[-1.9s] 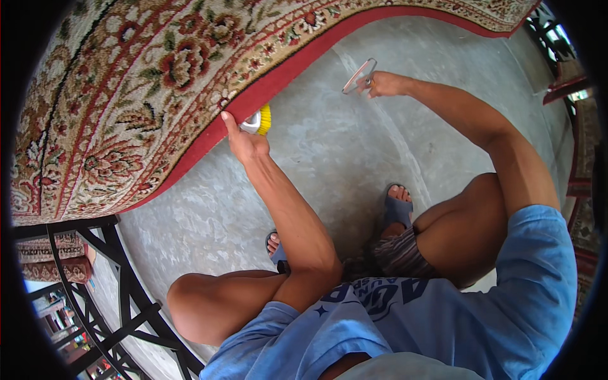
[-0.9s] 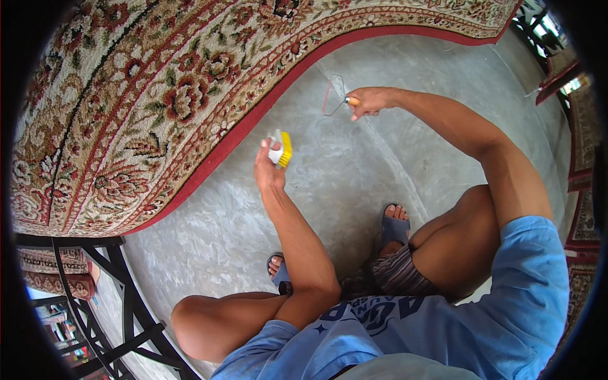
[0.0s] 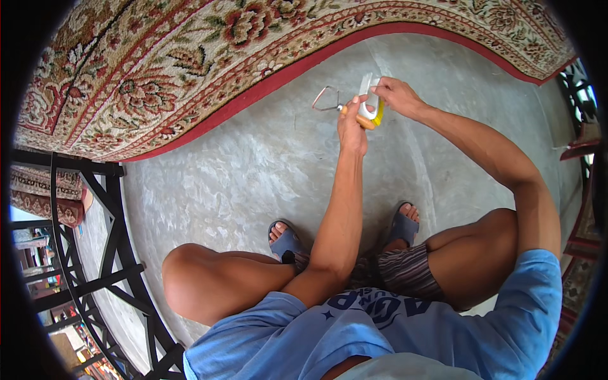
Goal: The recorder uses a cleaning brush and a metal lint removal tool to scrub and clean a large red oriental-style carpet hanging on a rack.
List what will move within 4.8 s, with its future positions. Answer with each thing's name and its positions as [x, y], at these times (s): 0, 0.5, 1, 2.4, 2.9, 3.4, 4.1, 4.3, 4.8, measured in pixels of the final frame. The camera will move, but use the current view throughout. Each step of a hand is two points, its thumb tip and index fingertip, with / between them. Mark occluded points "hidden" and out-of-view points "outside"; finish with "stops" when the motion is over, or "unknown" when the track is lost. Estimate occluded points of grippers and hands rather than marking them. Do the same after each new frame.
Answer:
white scrub brush with yellow bristles: [371, 102] [375, 80] [411, 60] hidden outside hidden hidden outside outside
metal lint remover with wooden handle: [337, 105] [362, 101] [283, 123] [267, 109] [268, 111] [267, 106] [267, 107] stops
large red oriental carpet: [190, 52] [190, 52] [190, 52] hidden hidden hidden hidden hidden outside
left hand: [356, 98]/[366, 99] [382, 104]/[373, 90] [284, 109]/[289, 104] [276, 94]/[274, 87] [275, 94]/[273, 92] [275, 90]/[271, 84] [273, 91]/[273, 94] [274, 90]/[274, 92] [282, 93]/[275, 88]
right hand: [373, 93]/[378, 95] [372, 81]/[378, 87] [420, 55]/[408, 51] unknown

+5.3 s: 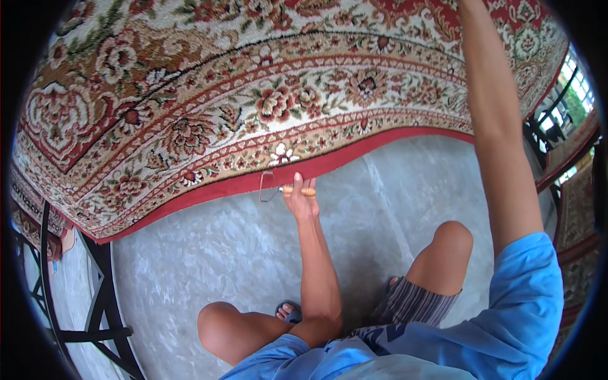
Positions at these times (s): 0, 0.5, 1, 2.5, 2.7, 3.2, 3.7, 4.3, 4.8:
white scrub brush with yellow bristles: [323, 67] [330, 102] [317, 161] [368, 158] [303, 160] [357, 141] [308, 164] [421, 124] [452, 0]
large red oriental carpet: [266, 62] [266, 78] [263, 89] [254, 111] [240, 108] [254, 84] [253, 84] [293, 55] [292, 40]
left hand: [299, 173]/[289, 169] [294, 173]/[292, 179] [294, 168]/[290, 171] [290, 170]/[296, 169] [284, 177]/[291, 173] [289, 171]/[295, 166] [278, 177]/[285, 176] [292, 174]/[296, 170] [287, 176]/[291, 174]

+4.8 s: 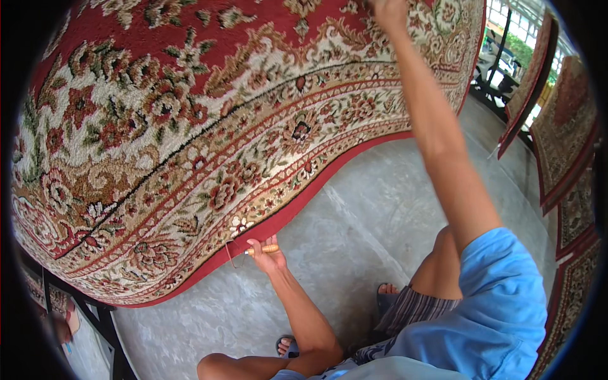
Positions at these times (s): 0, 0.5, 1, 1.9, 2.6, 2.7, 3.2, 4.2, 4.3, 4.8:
white scrub brush with yellow bristles: [371, 6] [354, 59] [301, 41] [333, 10] outside outside [321, 64] hidden hidden [365, 9]
metal lint remover with wooden handle: [247, 252] [248, 246] [242, 250] [243, 257] [239, 263] [242, 250] [239, 258] [241, 259] stops
large red oriental carpet: [219, 100] [233, 66] [222, 67] [227, 39] [214, 38] [228, 30] [219, 36] [209, 49] [205, 56] [200, 62]
left hand: [250, 239]/[253, 235] [245, 238]/[248, 232] [241, 243]/[244, 240] [242, 245]/[247, 238] [238, 244]/[243, 235] [239, 240]/[244, 233] [237, 243]/[243, 235] [241, 245]/[244, 239] stops
right hand: [374, 4]/outside [355, 78]/[360, 60] [316, 58]/[308, 44] [354, 20]/[351, 0] [364, 5]/outside outside [332, 61]/[321, 44] outside outside [376, 9]/outside

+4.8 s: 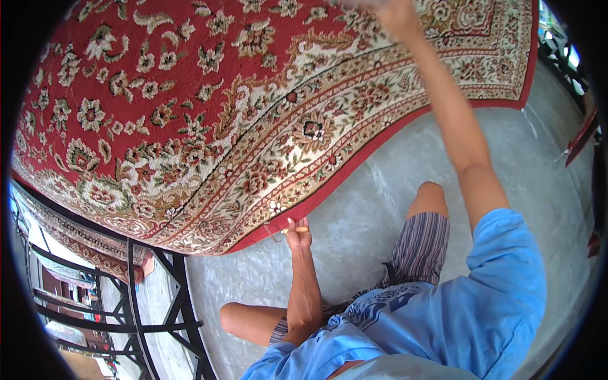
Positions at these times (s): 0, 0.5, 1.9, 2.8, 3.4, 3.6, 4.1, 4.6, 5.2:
white scrub brush with yellow bristles: [359, 3] [333, 193] [328, 212] [322, 239] [324, 228] [326, 222] [319, 208] [320, 214] [319, 228]
metal lint remover with wooden handle: [283, 231] [282, 228] [285, 234] [241, 272] [277, 244] [292, 234] [295, 216] [273, 234] [288, 234]
large red oriental carpet: [233, 76] [233, 100] [253, 162] [247, 197] stops
left hand: [289, 217]/[290, 213] [288, 214]/[289, 210] [291, 223]/[290, 222] [248, 256]/[248, 253] [292, 239]/[294, 236] [310, 232]/[312, 229] [313, 215]/[311, 216] [287, 226]/[288, 227] [305, 231]/[306, 232]
right hand: outside [343, 184]/[331, 173] [336, 217]/[329, 205] [329, 240]/[320, 233] [336, 221]/[319, 225] [338, 215]/[323, 219] [327, 208]/[316, 201] [331, 212]/[317, 210] [331, 223]/[316, 224]

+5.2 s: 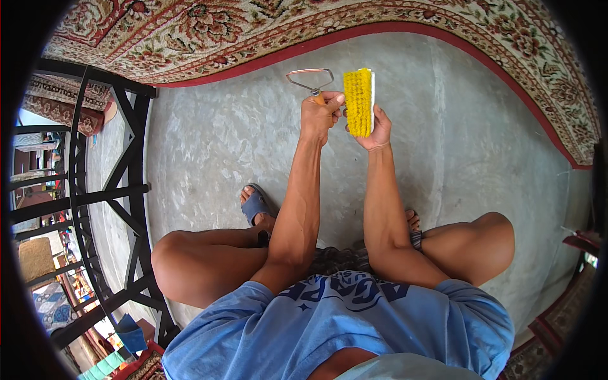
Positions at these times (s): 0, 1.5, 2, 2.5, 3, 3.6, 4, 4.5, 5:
white scrub brush with yellow bristles: [359, 103] [345, 84] [374, 95] [381, 109] [348, 107] [353, 83] [353, 89] [333, 96] [344, 90]
metal lint remover with wooden handle: [314, 89] [306, 73] [289, 100] [311, 94] [326, 93] [268, 97] [276, 104] [299, 88] [286, 93]
left hand: [343, 96]/[343, 98] [330, 82]/[327, 85] [308, 99]/[307, 98] [322, 91]/[330, 89] [343, 95]/[347, 94] [287, 97]/[286, 97] [293, 96]/[298, 96] [320, 91]/[323, 89] [305, 93]/[304, 94]
right hand: [380, 105]/[356, 96] [358, 82]/[346, 76] [386, 99]/[374, 89] [391, 109]/[381, 102] [351, 103]/[355, 99] [363, 81]/[352, 79] [366, 88]/[351, 86] [341, 94]/[333, 90] [354, 89]/[346, 85]

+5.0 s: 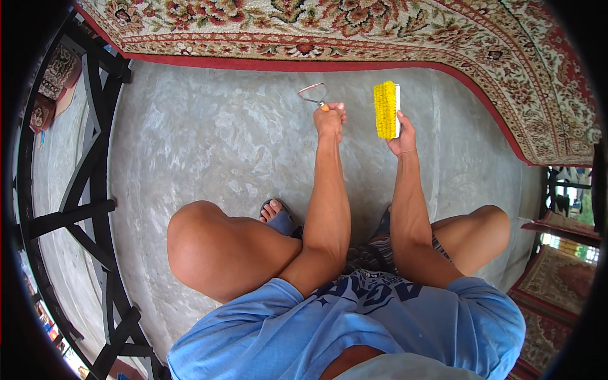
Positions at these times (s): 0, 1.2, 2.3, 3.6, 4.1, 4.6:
white scrub brush with yellow bristles: [387, 110] [400, 103] [339, 105] [317, 97] [320, 89] [311, 93]
metal lint remover with wooden handle: [319, 102] [276, 97] [310, 92] hidden hidden outside
large red oriental carpet: [337, 27] outside [348, 20] hidden hidden hidden
left hand: [342, 105]/[340, 106] [279, 81]/[286, 73] [326, 87]/[340, 93] [294, 85]/[288, 68] [302, 75]/[298, 66] [301, 67]/[298, 62]
right hand: [399, 112]/[386, 105] [417, 112]/[394, 88] [347, 124]/[352, 98] unknown

